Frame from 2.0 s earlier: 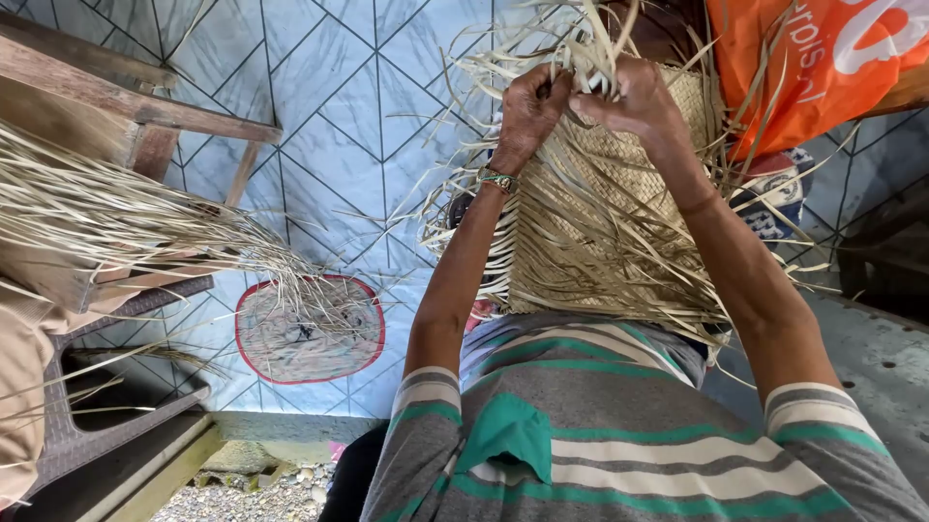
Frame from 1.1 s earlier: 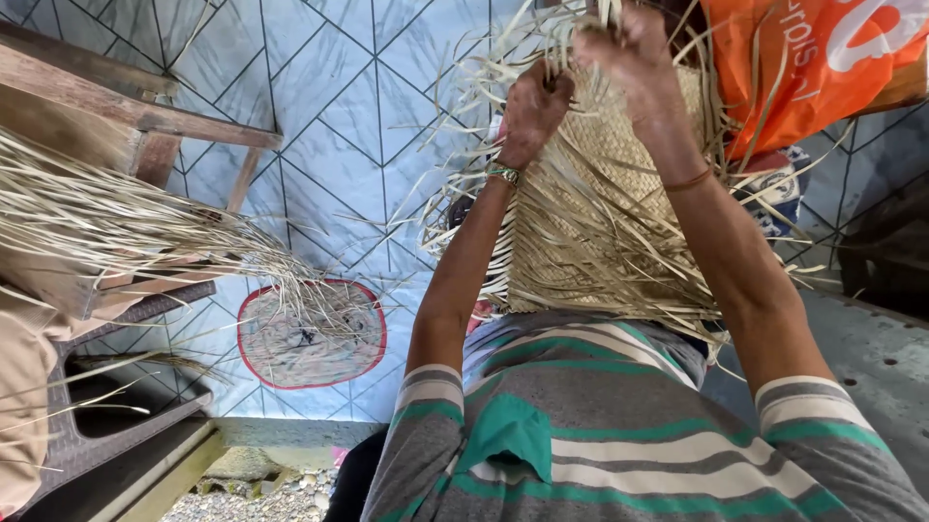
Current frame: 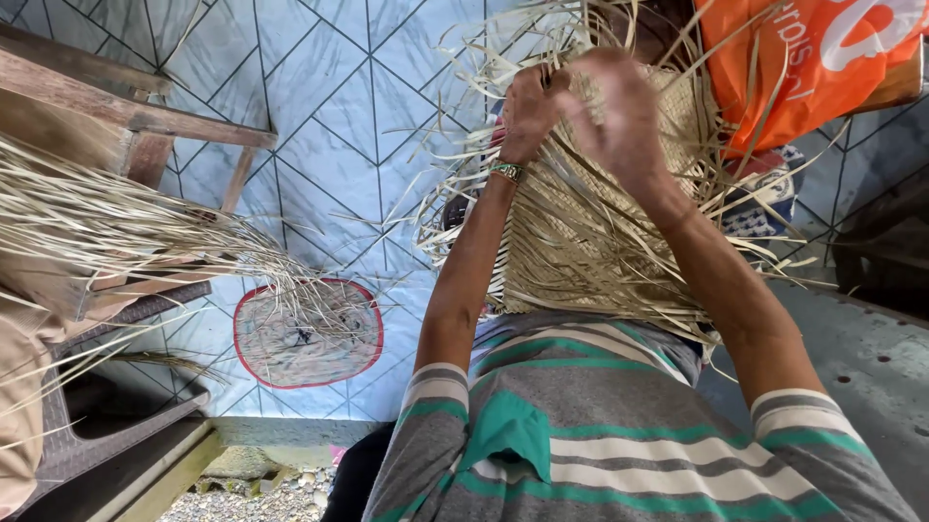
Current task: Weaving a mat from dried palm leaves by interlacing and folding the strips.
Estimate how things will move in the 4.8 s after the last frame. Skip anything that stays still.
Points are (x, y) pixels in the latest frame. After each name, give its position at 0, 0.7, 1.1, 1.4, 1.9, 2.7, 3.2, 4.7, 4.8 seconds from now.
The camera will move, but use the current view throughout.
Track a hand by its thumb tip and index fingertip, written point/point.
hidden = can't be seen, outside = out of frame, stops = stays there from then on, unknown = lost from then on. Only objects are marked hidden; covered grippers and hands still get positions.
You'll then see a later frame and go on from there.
partly woven palm leaf mat: (607, 191) (605, 192) (605, 191) (602, 191) (606, 193) (600, 191) (600, 192) (595, 215) (597, 217)
left hand: (564, 77)/(560, 76) (566, 78)/(558, 63) (561, 79)/(562, 81) (561, 85)/(559, 82) (565, 80)/(558, 74) (537, 134)/(542, 81) (574, 75)/(551, 100) (549, 96)/(540, 107) (552, 96)/(541, 108)
right hand: (562, 91)/(567, 71) (585, 66)/(577, 58) (569, 72)/(570, 64) (568, 72)/(573, 59) (563, 89)/(582, 88) (516, 149)/(532, 149) (469, 365)/(438, 346) (708, 153)/(714, 115) (707, 151)/(711, 113)

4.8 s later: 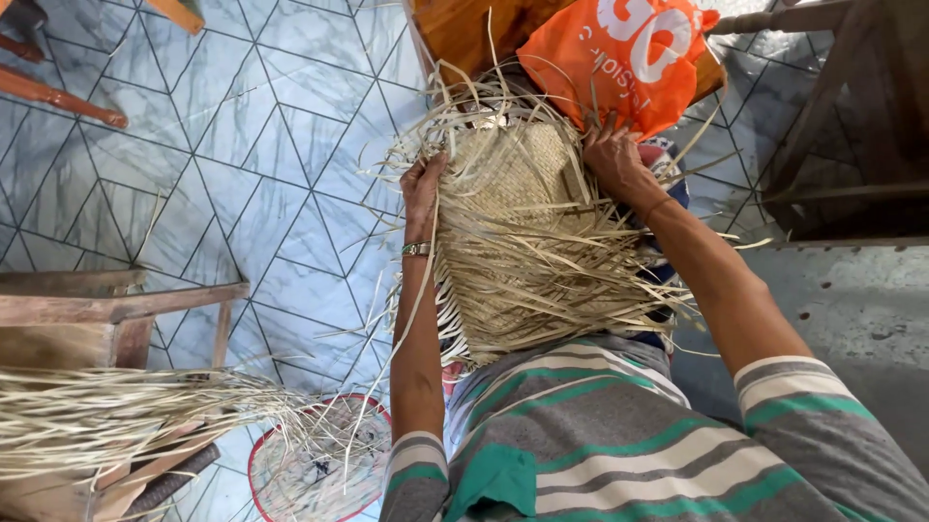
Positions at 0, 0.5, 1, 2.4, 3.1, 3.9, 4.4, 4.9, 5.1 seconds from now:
partly woven palm leaf mat: (523, 232) (522, 226) (524, 218) (510, 205) (514, 205) (514, 210) stops
left hand: (442, 153)/(439, 165) (441, 150)/(440, 161) (437, 152)/(441, 153) (426, 148)/(430, 143) (432, 146)/(436, 142) (434, 148)/(436, 142) (430, 149)/(431, 140) (426, 151)/(428, 142) (422, 152)/(424, 144)
right hand: (600, 144)/(589, 115) (599, 139)/(588, 108) (595, 131)/(583, 103) (607, 131)/(609, 115) (600, 135)/(604, 121) (603, 134)/(607, 126) (612, 126)/(616, 110) (606, 132)/(611, 118) (596, 133)/(604, 117)

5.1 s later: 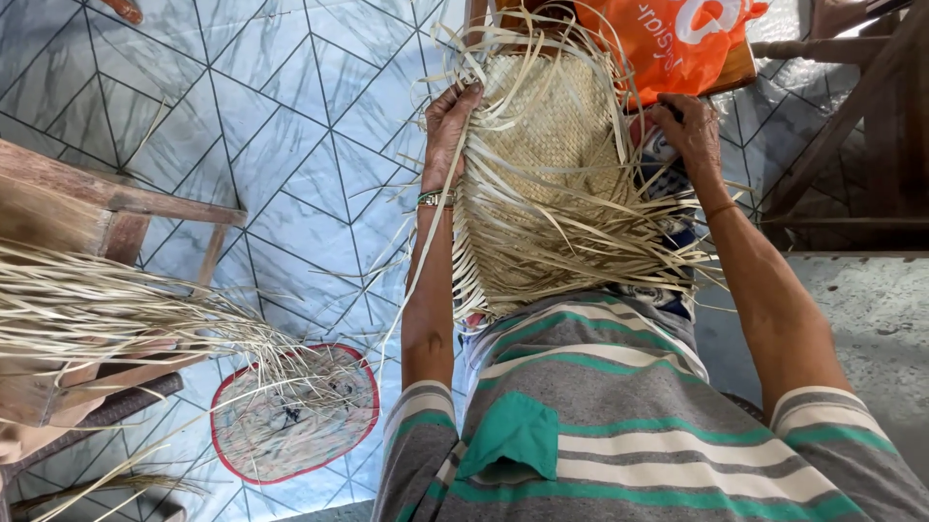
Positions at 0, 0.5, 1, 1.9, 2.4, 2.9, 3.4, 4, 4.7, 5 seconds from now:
partly woven palm leaf mat: (550, 174) (541, 172) (529, 168) (541, 129) (526, 114) (560, 69) (563, 192) (565, 175) (528, 192) (520, 188)
left hand: (476, 93)/(479, 86) (471, 89)/(474, 80) (473, 92)/(474, 92) (426, 76)/(421, 94) (401, 75)/(414, 103) (429, 66)/(410, 98) (514, 228)/(483, 260) (506, 224)/(509, 234) (467, 269)/(464, 271) (416, 293)/(412, 282)
right hand: (654, 113)/(663, 99) (623, 115)/(630, 97) (582, 94)/(580, 79) (638, 81)/(649, 68) (613, 47)/(612, 39) unknown

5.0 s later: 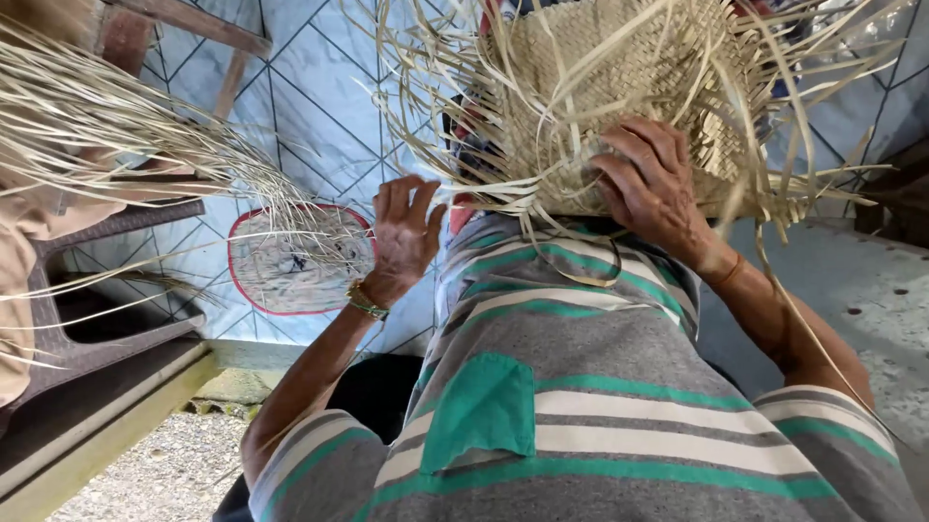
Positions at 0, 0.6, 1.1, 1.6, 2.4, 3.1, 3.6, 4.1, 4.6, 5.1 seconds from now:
partly woven palm leaf mat: (617, 99) (621, 102) (627, 91) (634, 96) (609, 102) (610, 103) (614, 102) (627, 102) (633, 101) (636, 99)
left hand: (449, 201)/(448, 188) (594, 154)/(566, 189) (564, 145)/(574, 115) (574, 144)/(563, 139) (523, 176)/(526, 183) (529, 184)/(540, 176) (547, 169)/(548, 171) (551, 163)/(556, 165) (562, 167)/(570, 165) (576, 174)/(576, 172)
right hand: (589, 174)/(581, 158) (610, 191)/(620, 197) (699, 286)/(700, 284) (603, 174)/(595, 167) (582, 159)/(580, 154) (555, 186)/(552, 183) (559, 209)/(555, 208) (574, 212)/(580, 200) (580, 197)/(587, 189) (574, 166)/(574, 178)

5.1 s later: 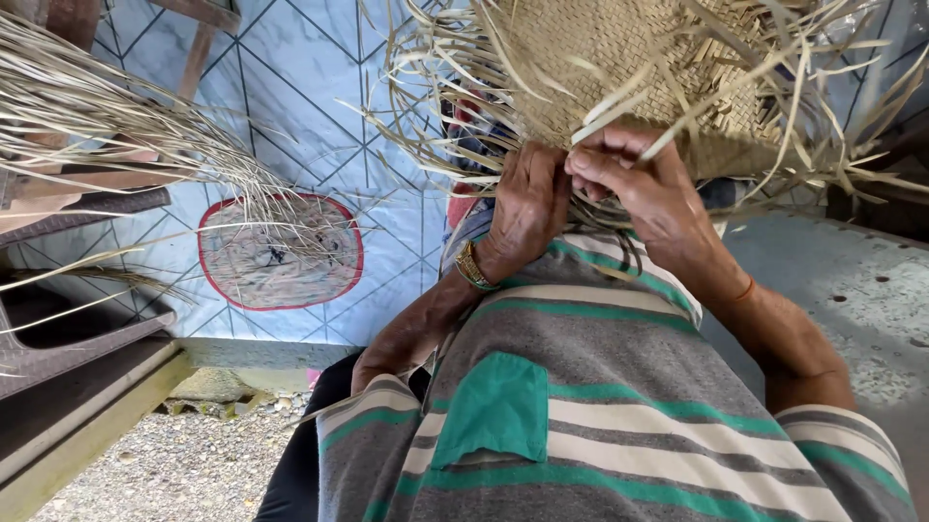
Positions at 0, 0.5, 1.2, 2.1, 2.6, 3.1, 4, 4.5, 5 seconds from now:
partly woven palm leaf mat: (639, 84) (633, 75) (647, 73) (648, 75) (652, 86) (664, 80) (651, 84) stops
left hand: (572, 163)/(572, 161) (561, 158)/(582, 135) (606, 130)/(618, 133) (596, 145)/(609, 127) (600, 141)/(606, 141) (614, 143)/(622, 131) (613, 151)/(619, 153) (615, 138)/(623, 142) (623, 157)/(620, 156)
right hand: (572, 157)/(572, 169) (586, 133)/(587, 115) (629, 165)/(637, 154) (624, 131)/(622, 99) (630, 213)/(640, 211) (634, 177)/(650, 175) (626, 170)/(640, 160) (627, 151)/(641, 140) (650, 210)/(658, 205)

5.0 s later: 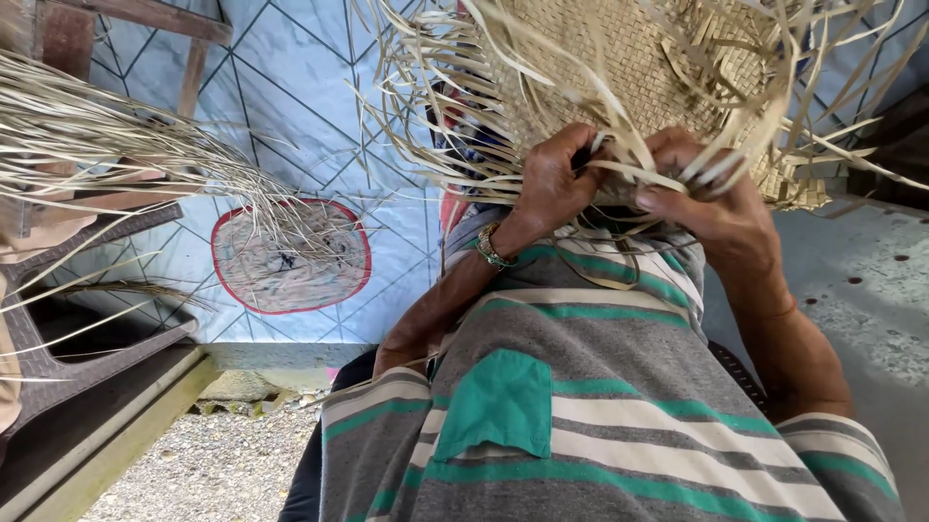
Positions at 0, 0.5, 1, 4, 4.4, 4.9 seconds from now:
partly woven palm leaf mat: (631, 84) (631, 78) (637, 85) (596, 78) (620, 76) (619, 74)
left hand: (607, 153)/(603, 153) (623, 143)/(621, 144) (619, 160)/(611, 146) (590, 145)/(597, 141) (587, 113)/(585, 152) (538, 144)/(512, 114)
right hand: (636, 206)/(643, 200) outside/(917, 203) unknown

